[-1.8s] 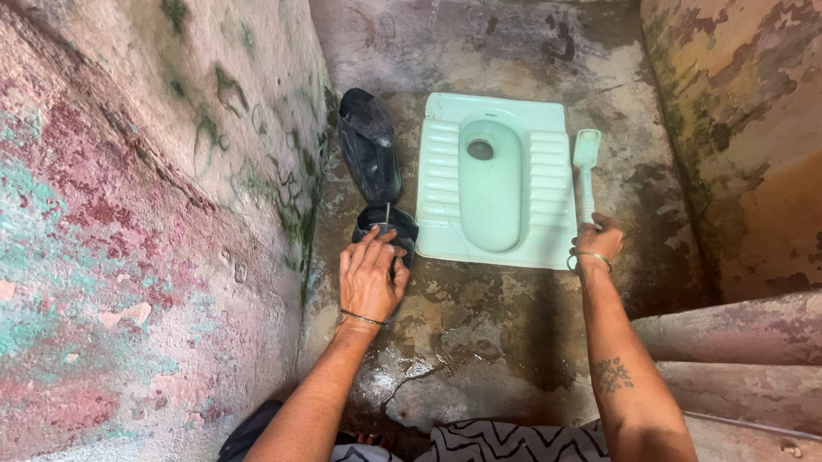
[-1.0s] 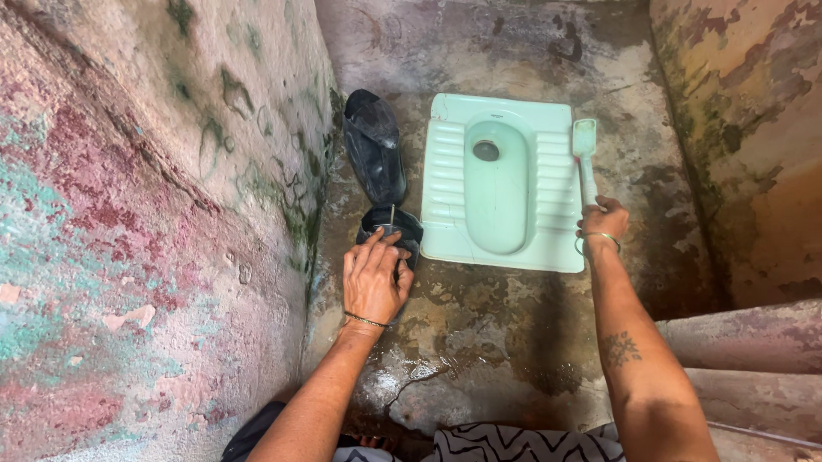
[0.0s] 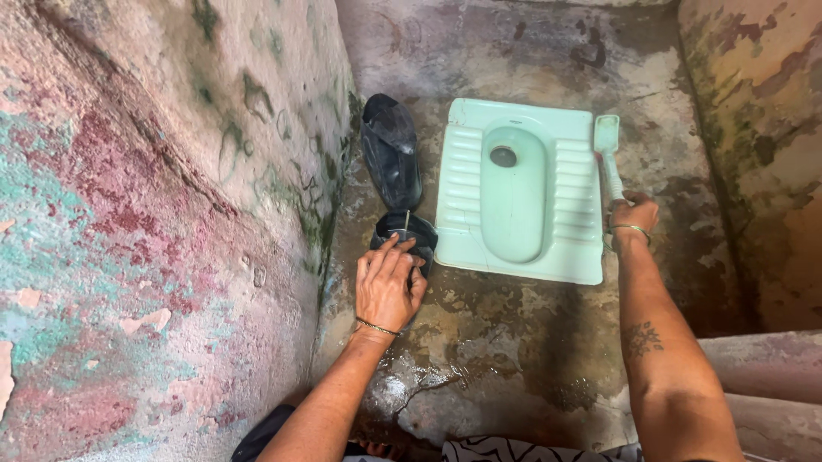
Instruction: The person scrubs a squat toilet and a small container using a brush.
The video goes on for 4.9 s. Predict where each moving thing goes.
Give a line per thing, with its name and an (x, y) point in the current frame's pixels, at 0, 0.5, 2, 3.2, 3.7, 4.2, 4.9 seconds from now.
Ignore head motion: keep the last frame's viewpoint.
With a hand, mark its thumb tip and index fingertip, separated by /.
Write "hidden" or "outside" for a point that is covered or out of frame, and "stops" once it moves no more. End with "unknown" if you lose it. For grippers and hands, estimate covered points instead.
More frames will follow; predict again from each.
mint green toilet brush: (610, 163) (598, 150) (488, 123) (467, 146) (464, 153) (479, 161) (459, 186)
right hand: (619, 202)/(625, 193) (605, 190)/(617, 179) (501, 155)/(502, 146) (481, 188)/(485, 177) (480, 204)/(485, 191) (480, 210)/(489, 198) (474, 240)/(482, 225)

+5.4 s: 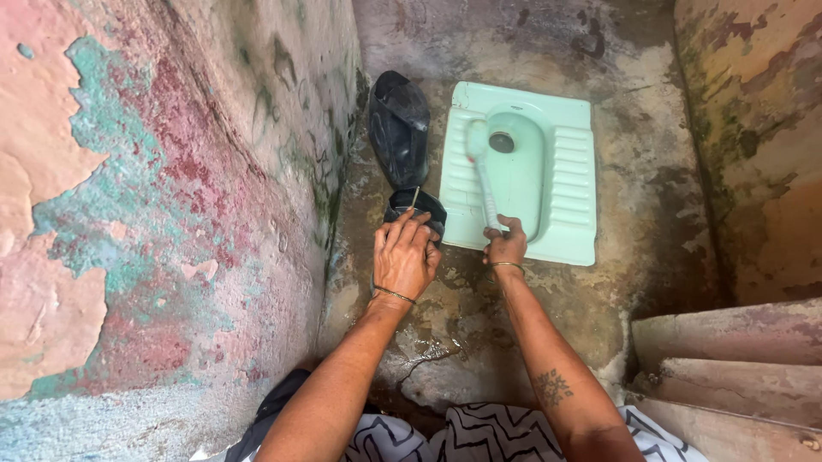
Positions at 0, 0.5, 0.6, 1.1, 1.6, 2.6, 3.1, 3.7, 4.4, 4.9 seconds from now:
mint green toilet brush: (484, 180) (485, 193) (477, 196) (470, 207) (464, 235) (472, 245) (471, 247) (482, 247) (473, 267) (510, 266)
right hand: (490, 230)/(497, 218) (490, 245)/(496, 234) (484, 249)/(491, 237) (486, 263)/(489, 250) (484, 302)/(487, 288) (494, 312)/(498, 293) (492, 315)/(493, 294) (492, 311)/(496, 293) (492, 330)/(495, 308) (519, 317)/(524, 301)

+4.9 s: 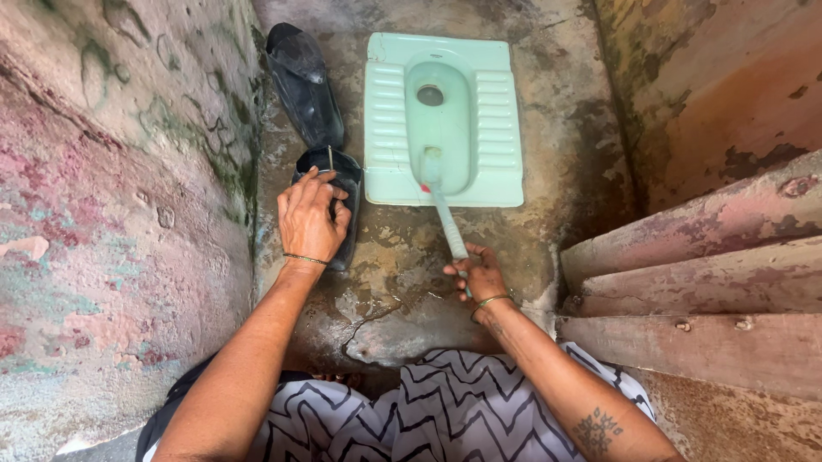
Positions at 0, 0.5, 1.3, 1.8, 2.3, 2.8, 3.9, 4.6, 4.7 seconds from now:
mint green toilet brush: (444, 214) (401, 225) (437, 229) (516, 211) (506, 215) (429, 229) (423, 227) (433, 233) (445, 233)
right hand: (459, 263)/(465, 248) (430, 272)/(433, 266) (461, 269)/(461, 251) (509, 245)/(520, 232) (498, 254)/(508, 240) (438, 278)/(445, 259) (433, 273)/(436, 255) (441, 280)/(446, 264) (452, 275)/(457, 260)

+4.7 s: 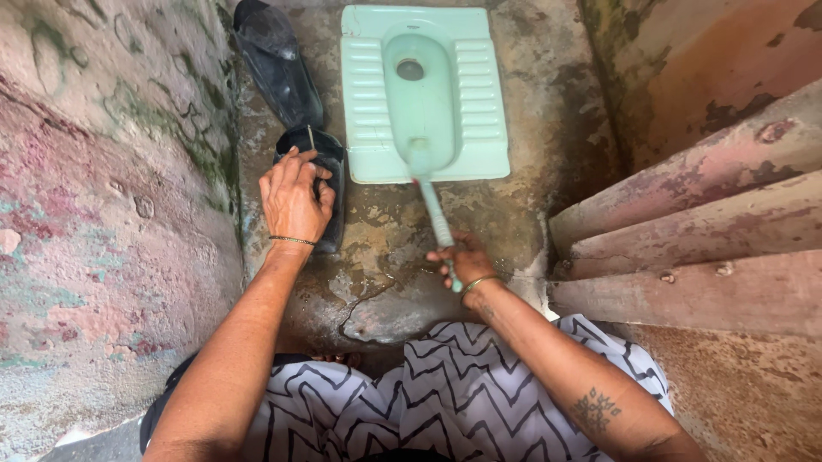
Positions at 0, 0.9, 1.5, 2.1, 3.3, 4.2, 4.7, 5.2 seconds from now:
mint green toilet brush: (433, 209) (502, 173) (489, 175) (503, 170) (484, 171) stops
right hand: (442, 250)/(447, 235) (503, 214)/(508, 205) (503, 217)/(507, 206) (511, 214)/(514, 202) (494, 220)/(502, 206) stops

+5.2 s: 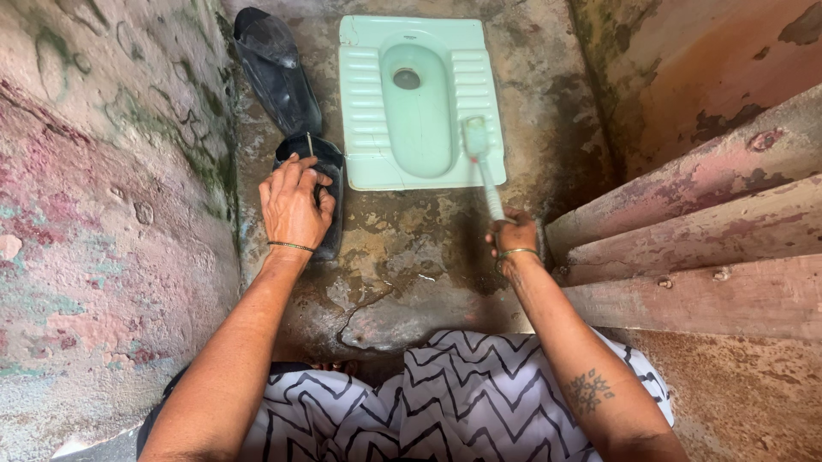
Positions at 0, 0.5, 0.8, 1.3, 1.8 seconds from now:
mint green toilet brush: (487, 177) (477, 176) (503, 181) (381, 217) (373, 199)
right hand: (496, 225)/(504, 211) (491, 226)/(495, 212) (498, 230)/(510, 217) (414, 284)/(415, 263) (400, 251)/(402, 238)

